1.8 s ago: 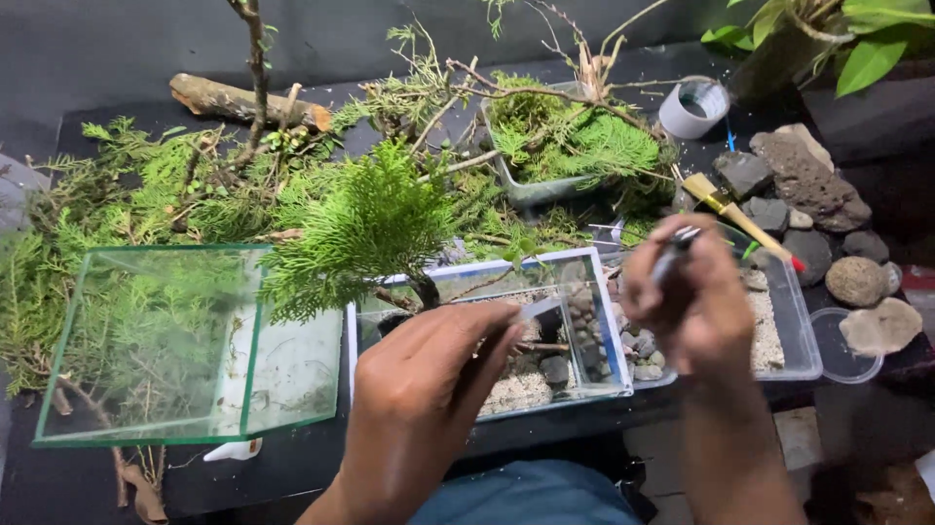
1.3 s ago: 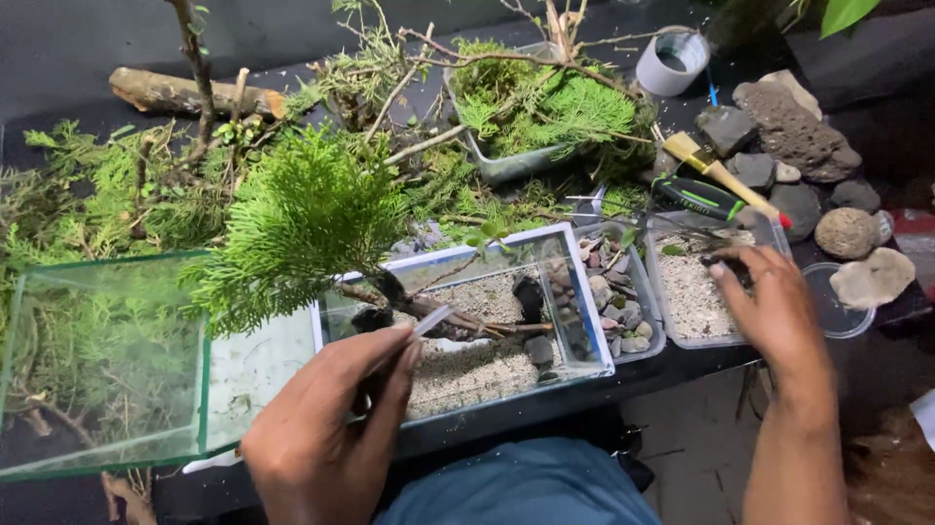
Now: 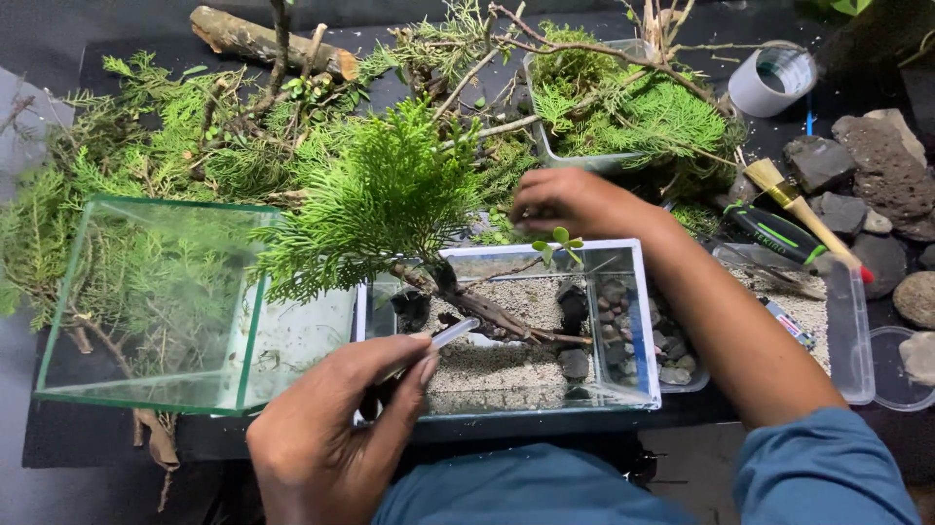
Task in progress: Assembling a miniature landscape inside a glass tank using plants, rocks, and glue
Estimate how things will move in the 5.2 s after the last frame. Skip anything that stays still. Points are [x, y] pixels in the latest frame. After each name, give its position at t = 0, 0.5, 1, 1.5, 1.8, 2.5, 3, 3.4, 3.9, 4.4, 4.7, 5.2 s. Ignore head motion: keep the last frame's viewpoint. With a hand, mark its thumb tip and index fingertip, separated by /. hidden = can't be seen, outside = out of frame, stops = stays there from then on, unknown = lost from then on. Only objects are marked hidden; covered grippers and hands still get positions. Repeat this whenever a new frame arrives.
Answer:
translucent glue stick: [453, 334] [508, 321] [514, 336] [520, 337] [523, 334] [523, 334] [527, 336] [527, 332] [530, 337] [536, 335] [541, 335] [545, 328]
tiny green leaf: hidden hidden [595, 327] [572, 333] [568, 326] [559, 337] [560, 328] [559, 338] [576, 327] [572, 342] [587, 326] [571, 329]
left hand: [424, 364]/[423, 343] [482, 352]/[484, 330] [490, 365]/[492, 340] [497, 369]/[499, 345] [496, 367]/[498, 344] [500, 364]/[502, 339] [499, 370]/[504, 345] [500, 364]/[502, 339] [504, 371]/[506, 346] [509, 368]/[512, 346] [516, 367]/[515, 346] [527, 366]/[522, 346]
right hand: [523, 233]/[510, 221] [708, 190]/[711, 181] [606, 349]/[625, 304] [585, 344]/[587, 332] [588, 338]/[585, 323] [575, 356]/[607, 334] [576, 346]/[575, 330] [574, 355]/[609, 347] [595, 340]/[647, 336] [590, 350]/[647, 352] [601, 341]/[654, 394] [575, 360]/[620, 388]

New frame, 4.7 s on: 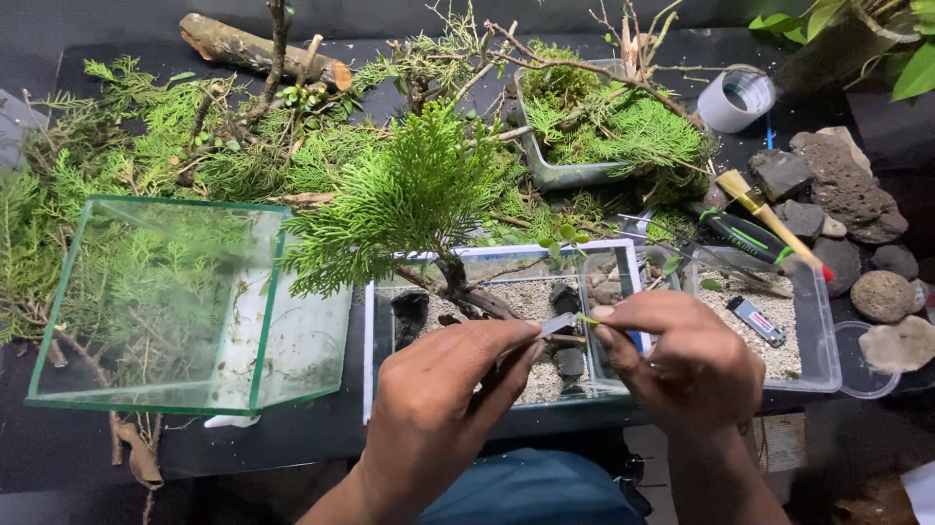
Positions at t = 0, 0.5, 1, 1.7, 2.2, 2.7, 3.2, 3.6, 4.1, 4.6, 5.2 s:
tiny green leaf: [590, 319] [580, 321] [581, 315] [601, 308] [593, 329] [599, 324] [593, 318] [588, 329] [655, 341] [599, 343] [594, 321]
left hand: [533, 356]/[532, 335] [544, 355]/[539, 335] [542, 364]/[548, 334] [540, 370]/[547, 342] [541, 370]/[547, 346] [542, 373]/[548, 349] [543, 373]/[549, 349] [536, 364]/[543, 339] [542, 365]/[546, 341] [540, 370]/[545, 346] [537, 371]/[541, 346]
right hand: [605, 333]/[655, 381] [584, 349]/[629, 373] [590, 341]/[633, 371] [612, 324]/[681, 369] [598, 338]/[675, 379] [610, 330]/[681, 362] [604, 326]/[669, 338] [601, 338]/[665, 348] [671, 347]/[745, 341] [613, 349]/[685, 376] [606, 329]/[669, 345]

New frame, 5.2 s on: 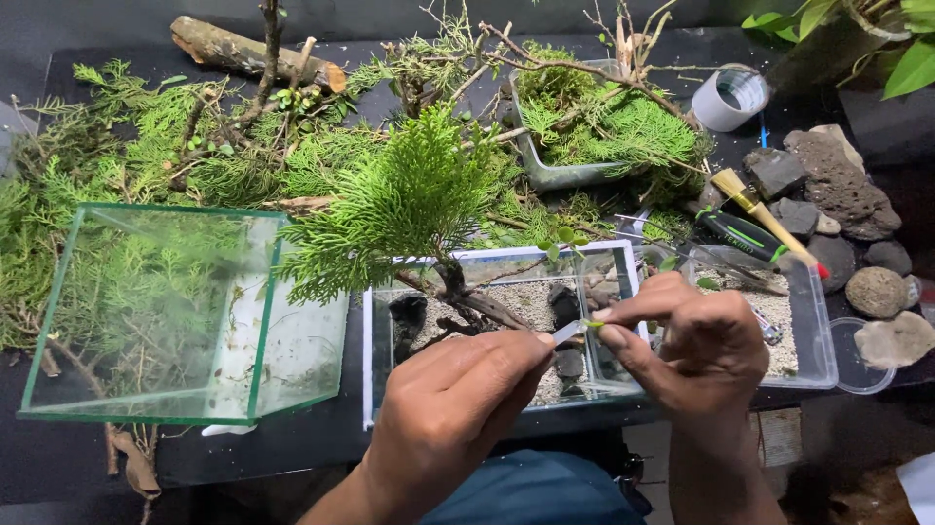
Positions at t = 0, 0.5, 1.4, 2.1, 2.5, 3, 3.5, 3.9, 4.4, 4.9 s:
tiny green leaf: [595, 324] [626, 346] [600, 318] [585, 335] [586, 325] [606, 331] [591, 324] [598, 339] [595, 338] [591, 346]
right hand: [606, 331]/[670, 347] [637, 346]/[703, 329] [611, 322]/[679, 330] [600, 340]/[665, 333] [600, 329]/[667, 318] [619, 333]/[685, 313] [609, 332]/[667, 336] [614, 344]/[692, 370] [613, 345]/[676, 343] [604, 350]/[677, 351]

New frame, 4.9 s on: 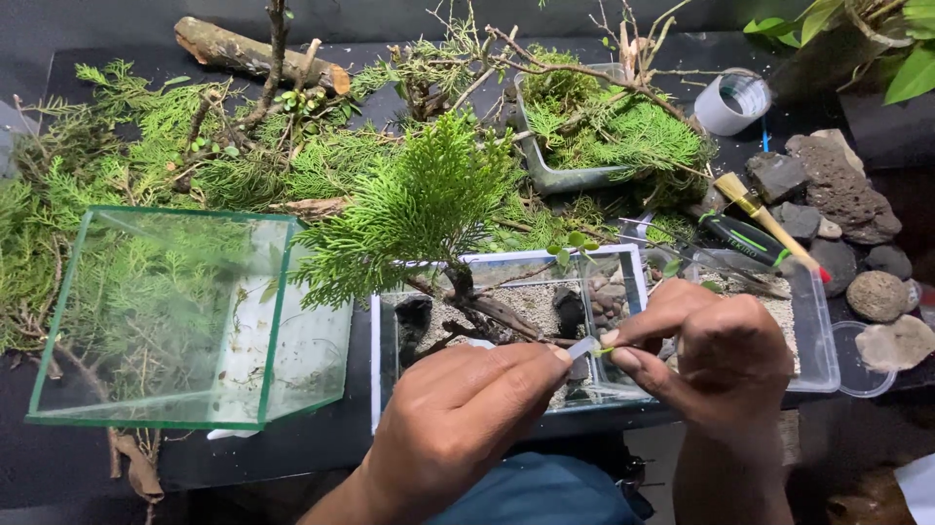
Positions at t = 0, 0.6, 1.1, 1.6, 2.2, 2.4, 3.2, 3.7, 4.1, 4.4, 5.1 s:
translucent glue stick: [580, 349] [580, 348] [575, 339] [576, 336] [586, 361] [599, 366] [494, 394] [489, 380] [489, 376] stops
tiny green leaf: [603, 351] [673, 364] [602, 347] [595, 327] [707, 261] [639, 306] [606, 284] [534, 264] hidden hidden hidden
left hand: [545, 392]/[564, 367] [543, 392]/[562, 364] [559, 382]/[552, 361] [564, 386]/[560, 362] [556, 411]/[562, 376] [564, 416]/[572, 380] [480, 419]/[469, 404] [473, 407]/[468, 387] [473, 398]/[469, 385] stops
right hand: [616, 355]/[691, 357] [690, 368]/[760, 337] [612, 374]/[663, 394] [597, 350]/[636, 386] [717, 276]/[778, 321] [651, 315]/[722, 337] [617, 289]/[622, 280] [546, 252]/[548, 253] [545, 248]/[546, 242] [536, 262]/[561, 263] [550, 257]/[549, 257]

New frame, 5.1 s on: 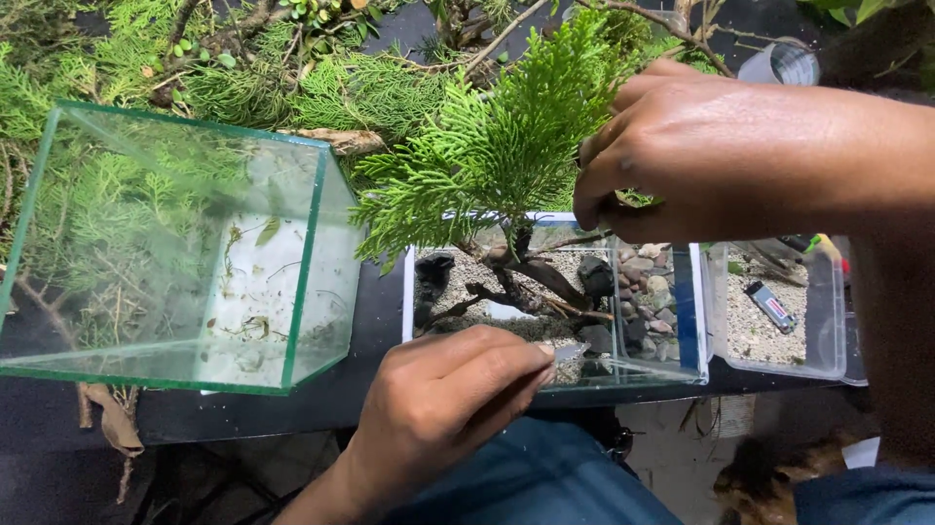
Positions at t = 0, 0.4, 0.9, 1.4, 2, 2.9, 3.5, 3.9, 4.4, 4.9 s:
left hand: [543, 378]/[546, 356] [547, 373]/[546, 355] [549, 371]/[548, 353] [615, 372]/[600, 363] [635, 364]/[629, 345] [633, 371]/[622, 348] [634, 368]/[625, 350] [633, 367]/[619, 349] stops
right hand: [620, 222]/[616, 222] [621, 220]/[623, 219] [625, 221]/[630, 212] [606, 228]/[613, 214] [620, 232]/[607, 226] [611, 231]/[604, 218] [608, 241]/[609, 216] [603, 240]/[601, 214] [607, 235]/[585, 212] [592, 219]/[585, 208]

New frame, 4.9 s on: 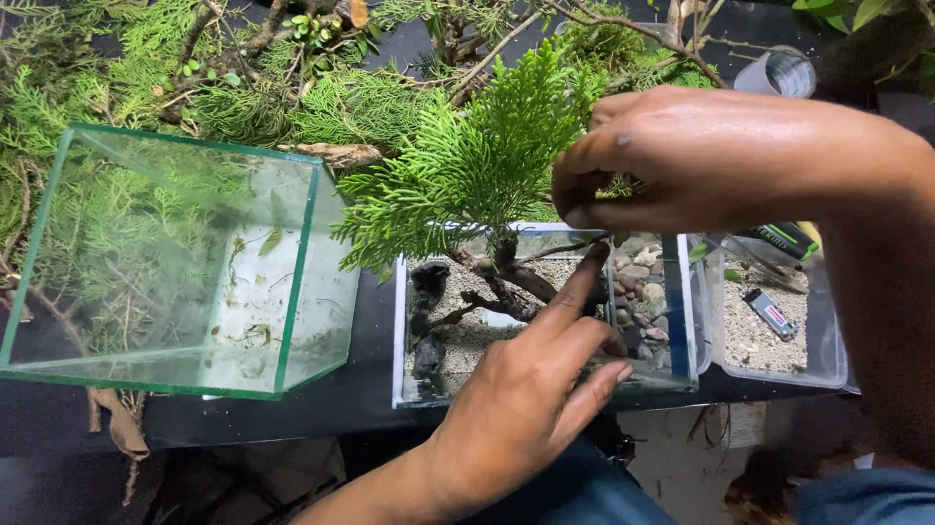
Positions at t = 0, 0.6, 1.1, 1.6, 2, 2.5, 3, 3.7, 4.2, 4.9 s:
translucent glue stick: hidden hidden hidden [556, 364] [560, 360] [601, 356] [538, 364] [495, 373] [529, 370] [627, 338]
left hand: [621, 373]/[607, 359] [630, 382]/[618, 370] [612, 397]/[605, 376] [535, 382]/[538, 358] [538, 380]/[540, 359] [578, 383]/[580, 361] [515, 397]/[521, 376] [479, 401]/[479, 383] [506, 402]/[511, 380] [588, 364]/[602, 340]
right hand: [581, 227]/[575, 217] [690, 149]/[743, 130] [756, 232]/[782, 222] [746, 259]/[755, 242] [751, 260]/[760, 264] [765, 273]/[768, 285] [739, 216]/[740, 176] [525, 218]/[517, 222] [552, 189]/[544, 186] [760, 351]/[735, 351]

